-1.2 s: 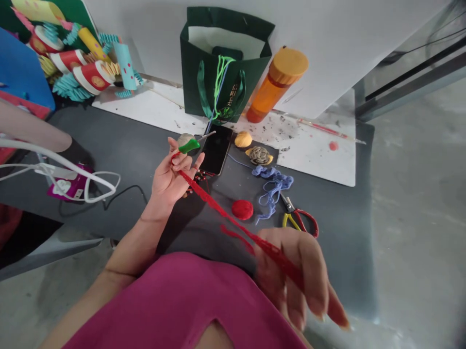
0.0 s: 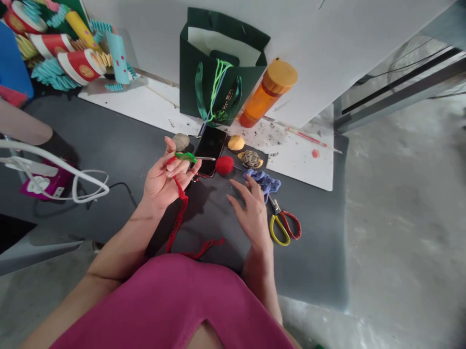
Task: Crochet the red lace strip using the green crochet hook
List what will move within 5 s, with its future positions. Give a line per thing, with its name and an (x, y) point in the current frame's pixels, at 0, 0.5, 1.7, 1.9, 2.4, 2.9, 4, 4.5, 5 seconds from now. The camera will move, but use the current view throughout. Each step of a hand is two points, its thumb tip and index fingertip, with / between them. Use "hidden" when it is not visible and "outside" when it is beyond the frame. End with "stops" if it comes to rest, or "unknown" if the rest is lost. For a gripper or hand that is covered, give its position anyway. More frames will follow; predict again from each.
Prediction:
green crochet hook: (186, 157) (174, 187) (149, 155) (150, 154) (170, 157) (178, 166) (189, 172) (220, 192) (245, 202)
red lace strip: (175, 231) (169, 242) (171, 230) (172, 230) (174, 232) (173, 230) (174, 231) (174, 236) (174, 241)
red yarn ball: (225, 165) (236, 157) (238, 170) (242, 170) (238, 174) (238, 174) (226, 164) stops
left hand: (177, 153)/(169, 136) (182, 160)/(171, 156) (155, 138)/(144, 137) (155, 136)/(146, 138) (174, 144)/(165, 143) (180, 151)/(171, 148) (186, 156)/(178, 153) (205, 170)/(199, 162) (229, 193)/(232, 174)
right hand: (232, 193)/(232, 179) (200, 211)/(196, 210) (306, 281)/(280, 277) (306, 286)/(279, 281) (236, 192)/(235, 202) (234, 185)/(233, 191) (286, 225)/(276, 225) (239, 205)/(236, 202) (231, 198)/(230, 197)

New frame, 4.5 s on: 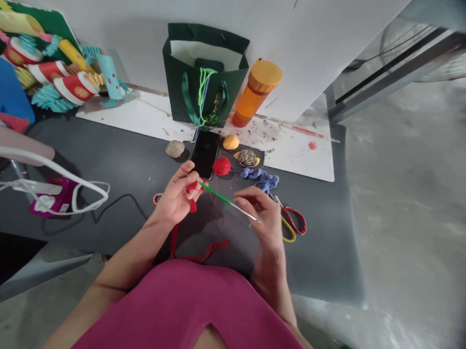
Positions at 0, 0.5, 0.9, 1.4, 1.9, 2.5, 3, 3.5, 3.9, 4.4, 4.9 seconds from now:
green crochet hook: (216, 195) (241, 203) (248, 198) (255, 199) (250, 197) (257, 200) (265, 196) (266, 197) (263, 194) (255, 198) (246, 205)
red lace strip: (174, 242) (174, 247) (177, 245) (183, 242) (180, 243) (224, 200) stops
left hand: (199, 175)/(193, 167) (223, 196)/(226, 176) (229, 198)/(228, 173) (233, 194)/(226, 167) (230, 195)/(223, 169) (226, 195)/(215, 162) (226, 196)/(218, 162) (226, 197)/(217, 161) (226, 197)/(218, 162) (228, 199)/(222, 166) (227, 195)/(215, 164)
right hand: (236, 206)/(233, 203) (227, 200)/(226, 199) (234, 194)/(234, 194) (237, 193)/(239, 193) (233, 193)/(234, 191) (241, 195)/(241, 194) (254, 192)/(250, 193) (254, 194)/(251, 195) (254, 190)/(250, 192) (241, 194)/(240, 195) (230, 199)/(233, 197)

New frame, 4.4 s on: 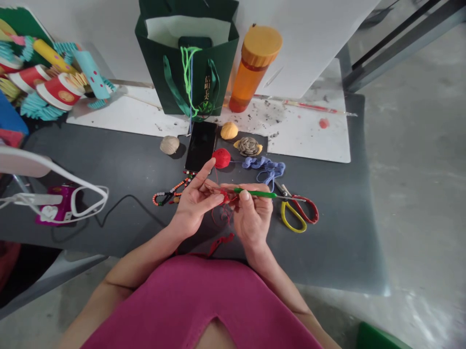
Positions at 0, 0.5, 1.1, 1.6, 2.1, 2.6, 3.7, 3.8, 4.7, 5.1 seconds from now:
green crochet hook: (256, 193) (246, 202) (258, 184) (251, 186) (239, 191) (243, 191) stops
red lace strip: (224, 198) (222, 200) (218, 202) (224, 196) (213, 197) (223, 199) (203, 199) (200, 197) (192, 198) (195, 197)
left hand: (225, 197)/(217, 160) (224, 193)/(212, 158) (223, 193)/(214, 156) (228, 198)/(210, 155) (225, 195)/(208, 155) (224, 193)/(210, 156) (204, 177)/(177, 141) (198, 173)/(174, 140) (184, 166)/(164, 143) (188, 168)/(180, 145)
right hand: (240, 190)/(239, 190) (229, 196)/(231, 194) (249, 183)/(243, 187) (239, 184)/(235, 184) (222, 190)/(221, 188) (228, 188)/(228, 188) (216, 197)/(220, 205) stops

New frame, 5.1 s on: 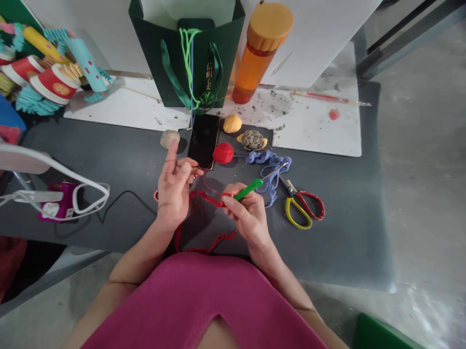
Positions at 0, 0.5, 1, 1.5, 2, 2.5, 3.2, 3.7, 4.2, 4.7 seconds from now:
green crochet hook: (248, 190) (250, 189) (287, 207) (275, 206) (274, 205) (265, 206) (274, 202) stops
red lace strip: (197, 194) (226, 193) (217, 190) stops
left hand: (190, 164)/(180, 139) (227, 192)/(223, 157) (218, 183)/(214, 156) (219, 185)/(214, 155) (220, 184)/(215, 155) (222, 186)/(219, 156) (219, 184)/(200, 142) stops
right hand: (221, 196)/(223, 202) (223, 193)/(225, 199) (279, 201)/(255, 197) (258, 199)/(238, 196) (257, 198)/(239, 195) (244, 196)/(234, 191) (253, 194)/(251, 194) stops

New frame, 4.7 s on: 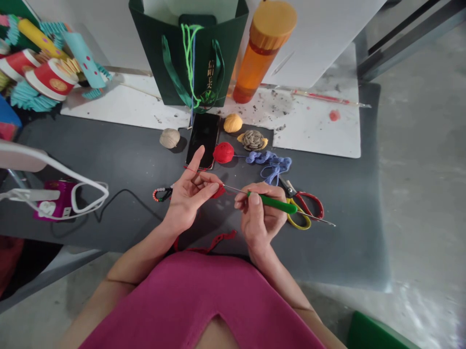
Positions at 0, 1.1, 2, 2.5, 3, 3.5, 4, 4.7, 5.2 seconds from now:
green crochet hook: (272, 202) (250, 198) (255, 195) (266, 201) (258, 206) (256, 201) (255, 199) (246, 196) (244, 194)
red lace strip: (218, 192) (223, 196) (191, 200) (188, 210) (180, 215) (203, 218) (214, 213) (205, 205) (203, 199)
left hand: (220, 184)/(201, 142) (223, 187)/(203, 146) (211, 171)/(219, 163) (138, 165)/(137, 185) (142, 194)/(149, 189) (208, 203)/(211, 204) (230, 206)/(220, 212) (220, 180)/(218, 187) (150, 161)/(195, 188)
right hand: (252, 194)/(249, 194) (227, 191)/(229, 190) (235, 193)/(239, 193) (247, 204)/(248, 201) (238, 211)/(241, 206) (240, 206)/(241, 202) (238, 203)/(240, 200) (228, 200)/(233, 198) (226, 195)/(233, 193)

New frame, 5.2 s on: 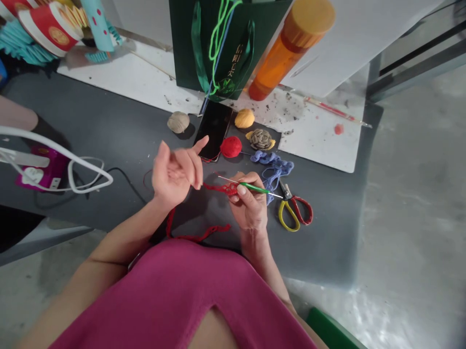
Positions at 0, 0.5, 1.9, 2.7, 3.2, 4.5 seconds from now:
green crochet hook: (253, 188) (256, 189) (260, 188) (269, 180) (280, 188) (273, 197)
red lace strip: (210, 188) (217, 181) (230, 182) (226, 183) (224, 180) (219, 194)
left hand: (165, 138)/(204, 175) (237, 189)/(244, 155) (232, 186)/(228, 140) (233, 189)/(224, 139) (230, 185)/(224, 135) (234, 182)/(226, 150)
right hand: (236, 187)/(240, 186) (236, 183)/(241, 183) (239, 183)/(242, 182) (253, 179)/(248, 182) (258, 185)/(255, 186) (249, 188)/(244, 182)

